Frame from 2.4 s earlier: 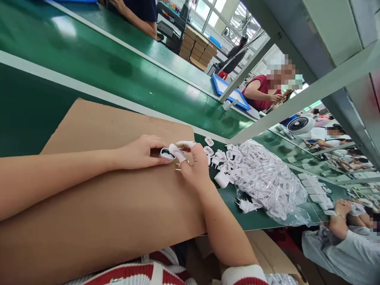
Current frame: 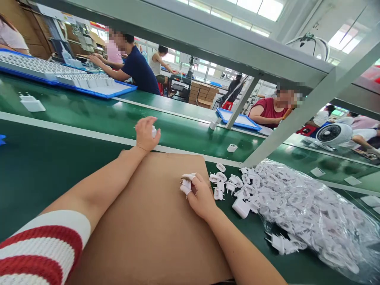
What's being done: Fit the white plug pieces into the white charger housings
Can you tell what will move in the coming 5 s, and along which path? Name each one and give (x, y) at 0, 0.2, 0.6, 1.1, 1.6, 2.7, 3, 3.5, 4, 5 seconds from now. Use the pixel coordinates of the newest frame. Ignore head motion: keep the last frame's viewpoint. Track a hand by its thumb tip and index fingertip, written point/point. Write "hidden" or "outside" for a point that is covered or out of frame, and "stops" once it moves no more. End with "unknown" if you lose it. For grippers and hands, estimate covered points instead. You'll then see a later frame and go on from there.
white charger housing: (154, 133) (99, 122) (99, 122) (99, 122) (99, 122) (99, 122) (99, 122) (99, 122) (99, 122) hidden
white plug piece: (153, 128) (96, 115) (96, 115) (96, 115) (96, 115) (96, 115) (96, 115) (96, 115) hidden hidden
white plug piece: (186, 186) (185, 186) (181, 189) (196, 180) (195, 181) (186, 188) (185, 185) (199, 173) (198, 175) (181, 181)
white charger housing: (232, 148) (232, 148) (232, 148) (232, 148) (232, 148) (232, 148) (232, 148) (198, 139) (184, 179) (174, 182)
left hand: (160, 132)/(157, 120) (169, 139)/(167, 143) (169, 143)/(166, 146) (184, 154)/(185, 146) (187, 191)/(183, 173) (174, 186)/(176, 179) (180, 146)/(177, 138) (191, 140)/(188, 137) (187, 190)/(186, 181) (185, 190)/(181, 188)
right hand: (185, 186)/(181, 179) (185, 183)/(178, 180) (180, 191)/(176, 184) (192, 177)/(191, 170) (193, 177)/(192, 174) (185, 187)/(184, 180) (184, 186)/(182, 180) (195, 170)/(194, 169) (196, 173)/(198, 169) (195, 184)/(187, 183)

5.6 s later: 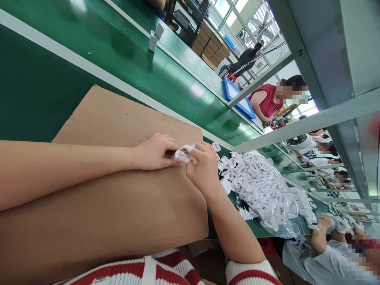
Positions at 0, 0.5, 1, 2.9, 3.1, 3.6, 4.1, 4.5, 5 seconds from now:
white plug piece: (183, 156) (188, 158) (188, 164) (180, 73) (172, 66) stops
white charger housing: (179, 157) (184, 157) (183, 161) (180, 77) (169, 75) stops
white plug piece: hidden hidden hidden (212, 136) (212, 137) (200, 148) (199, 144) (196, 145) (195, 146)
left hand: (181, 164)/(174, 160) (175, 160)/(187, 154) (174, 167)/(190, 159) (193, 107)/(193, 91) (188, 144)/(196, 133) (189, 152)/(193, 141) (193, 145)/(192, 143) (193, 143)/(191, 141) (193, 144)/(189, 144)
right hand: (192, 160)/(187, 163) (185, 162)/(187, 151) (183, 167)/(188, 157) (205, 145)/(205, 142) (206, 147)/(205, 145) (201, 147)/(202, 135) (199, 141)/(204, 136) (192, 143)/(198, 135) (193, 142)/(194, 137)

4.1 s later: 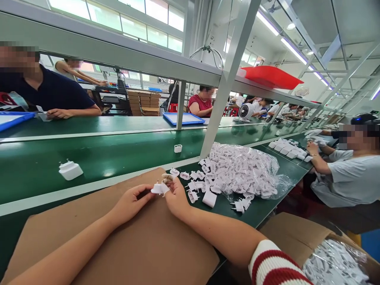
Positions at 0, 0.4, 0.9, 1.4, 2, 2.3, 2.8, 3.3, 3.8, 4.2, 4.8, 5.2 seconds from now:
white charger housing: (178, 148) (178, 148) (178, 148) (178, 148) (178, 148) (178, 148) (142, 157) (145, 214) (126, 224) (124, 226) (133, 220) (130, 173)
white plug piece: (161, 188) (159, 192) (158, 194) (157, 196) (157, 195) (158, 196) (168, 186) (153, 202) (112, 233) (114, 232) (136, 216) (135, 170)
left hand: (156, 193)/(159, 190) (155, 192)/(157, 189) (155, 193)/(157, 194) (153, 195)/(155, 196) (150, 196)/(153, 196) (143, 181)/(143, 178) (144, 156)/(137, 157) (155, 214)/(151, 203) (154, 215)/(150, 213) (153, 215)/(150, 213) (153, 214)/(152, 204) (139, 174)/(133, 169)
right hand: (158, 187)/(162, 177) (150, 195)/(158, 181) (150, 194)/(155, 186) (149, 195)/(154, 187) (149, 194)/(154, 187) (148, 195)/(151, 187) (156, 186)/(157, 182) (157, 192)/(159, 184) (154, 207)/(142, 204) (157, 205)/(144, 202) (155, 207)/(145, 198) (165, 184)/(170, 172)

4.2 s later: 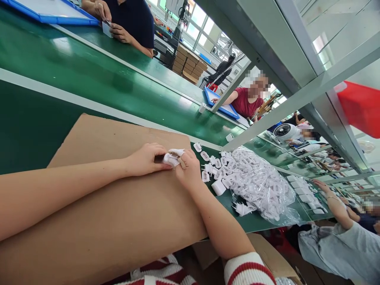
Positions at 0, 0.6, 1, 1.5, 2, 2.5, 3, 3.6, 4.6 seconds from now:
white charger housing: hidden (200, 163) (178, 120) (164, 107) hidden hidden hidden hidden hidden
white plug piece: (173, 159) (183, 158) (179, 120) (166, 99) (148, 88) stops
white charger housing: (229, 138) (229, 138) (229, 138) (229, 138) (229, 138) (229, 138) (229, 138) (203, 121) (177, 158)
white plug piece: (197, 146) (197, 146) (198, 141) (188, 147) (176, 153) (177, 154) (177, 151) (177, 150) (192, 151)
left hand: (173, 166)/(168, 163) (173, 166)/(172, 157) (170, 126)/(165, 119) (168, 120)/(160, 104) (180, 152)/(178, 149) (178, 144)/(174, 150) (183, 132)/(176, 132) (191, 118)/(199, 118) (174, 162)/(169, 155)
right hand: (178, 161)/(169, 152) (174, 161)/(170, 149) (186, 149)/(193, 141) (186, 152)/(185, 143) (171, 155)/(176, 145) (170, 153)/(175, 148) (174, 154)/(173, 147) (172, 154)/(171, 145) (187, 150)/(187, 146)

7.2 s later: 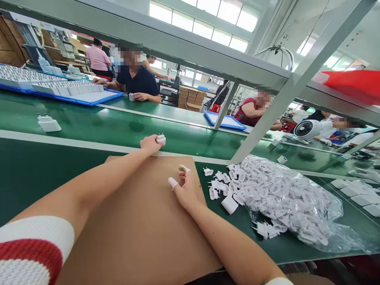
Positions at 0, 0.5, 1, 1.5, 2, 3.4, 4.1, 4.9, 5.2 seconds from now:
white charger housing: (160, 141) (154, 139) (31, 118) stops
white plug piece: (161, 137) (154, 134) (7, 111) stops
left hand: (169, 140)/(165, 141) (161, 142)/(152, 132) (179, 178)/(180, 176) stops
right hand: (171, 179)/(180, 167) (171, 182)/(178, 168) (174, 187)/(177, 170) (174, 189)/(177, 171) stops

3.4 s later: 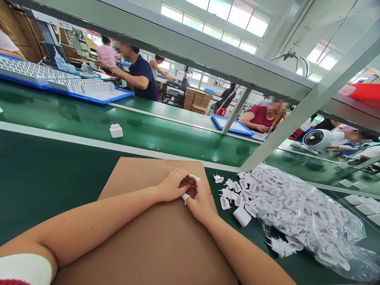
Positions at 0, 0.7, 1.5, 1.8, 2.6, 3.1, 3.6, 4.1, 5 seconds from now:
right hand: (186, 195)/(188, 178) (185, 195)/(188, 177) (185, 195)/(188, 178) (185, 195)/(188, 178) (186, 195)/(187, 178) (185, 195)/(187, 178) (185, 195)/(187, 179) (185, 195)/(187, 179) (211, 184)/(214, 169)

